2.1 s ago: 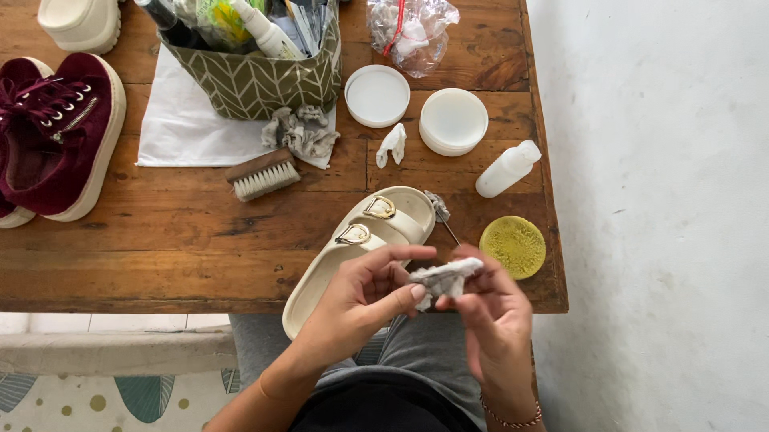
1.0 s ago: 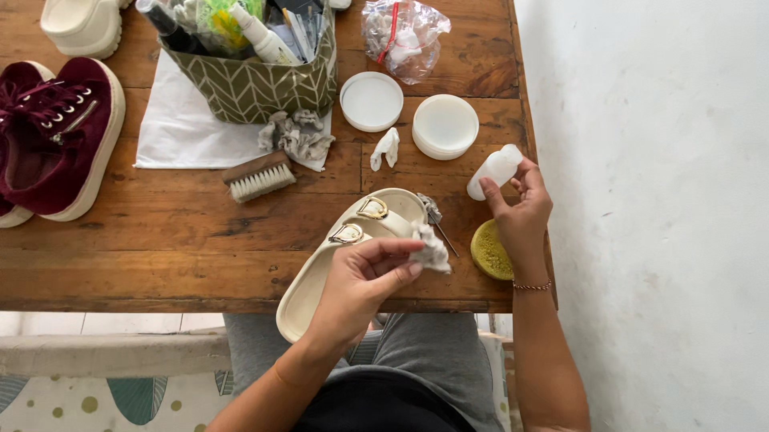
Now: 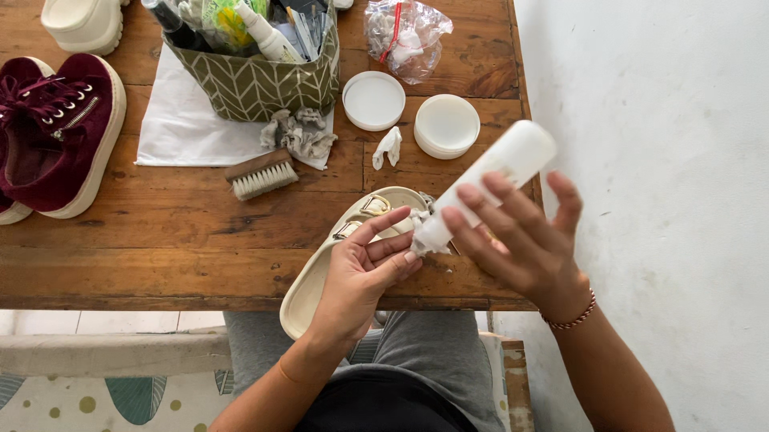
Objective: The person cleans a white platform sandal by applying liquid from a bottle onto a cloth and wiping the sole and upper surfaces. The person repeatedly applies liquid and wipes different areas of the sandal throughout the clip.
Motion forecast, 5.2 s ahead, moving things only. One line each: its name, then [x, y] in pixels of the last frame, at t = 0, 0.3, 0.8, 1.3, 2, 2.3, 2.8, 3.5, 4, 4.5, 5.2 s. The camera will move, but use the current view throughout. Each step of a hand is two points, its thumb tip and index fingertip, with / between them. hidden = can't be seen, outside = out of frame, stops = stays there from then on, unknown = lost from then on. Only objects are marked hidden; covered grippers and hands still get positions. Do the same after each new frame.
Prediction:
white platform sandal with gold buckles: [350, 257] [350, 257] [350, 257] [350, 257] [350, 257] [350, 257] [350, 257] [350, 257] [350, 257] [346, 253] [321, 214]
small stained white wiping cloth: [423, 232] [416, 223] [417, 235] [415, 236] [419, 239] [410, 237] [418, 265] [413, 267] [455, 250] [463, 249] [372, 182]
translucent white plastic bottle: [484, 186] [472, 188] [483, 182] [502, 172] stops
left hand: [417, 254]/[407, 208] [415, 253]/[404, 208] [412, 254]/[403, 210] [406, 257]/[390, 209] [420, 264]/[403, 210] [404, 269]/[396, 213] [421, 272]/[423, 249] [414, 276]/[408, 259] [337, 329]/[312, 268] [320, 336]/[301, 282] [319, 164]/[331, 135]
right hand: [467, 212]/[439, 219] [472, 213]/[437, 218] [468, 209]/[436, 213] [489, 181]/[514, 163] [433, 264]/[435, 243] [424, 254]/[423, 247] [440, 255]/[424, 256] [433, 272]/[417, 265] [477, 252]/[459, 241] [476, 254]/[472, 243] [376, 194]/[375, 182]

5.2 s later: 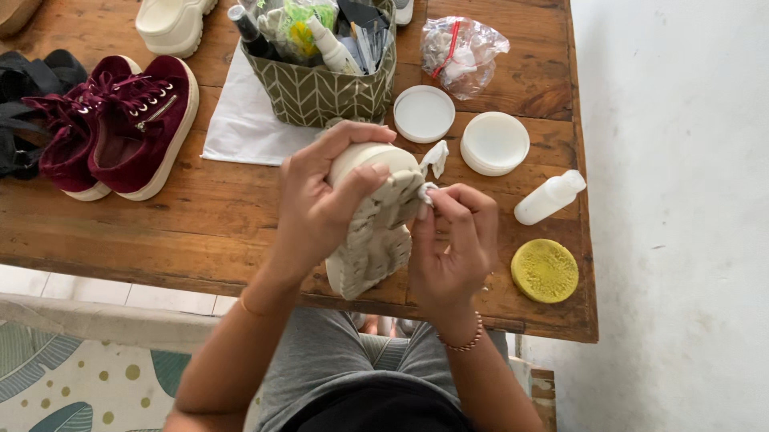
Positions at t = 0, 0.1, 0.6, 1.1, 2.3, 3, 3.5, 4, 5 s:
white platform sandal with gold buckles: [373, 218] [374, 221] [339, 209] [333, 212] [340, 217] [348, 217] stops
small stained white wiping cloth: [427, 193] [425, 193] [370, 194] [380, 175] [402, 173] [436, 188] [390, 190] [398, 205] [382, 216]
left hand: [382, 172]/[393, 146] [381, 172]/[388, 147] [329, 162]/[340, 141] [322, 166]/[332, 142] [339, 183]/[353, 150] [337, 177]/[353, 147] [354, 190]/[357, 154] [355, 201]/[355, 162] [357, 199]/[355, 162]
right hand: [429, 205]/[429, 193] [425, 203]/[425, 193] [378, 199]/[376, 197] [381, 186]/[378, 182] [381, 202]/[386, 196] [428, 205]/[429, 205] [394, 197]/[396, 192] [394, 212]/[396, 209] [382, 220]/[387, 215]

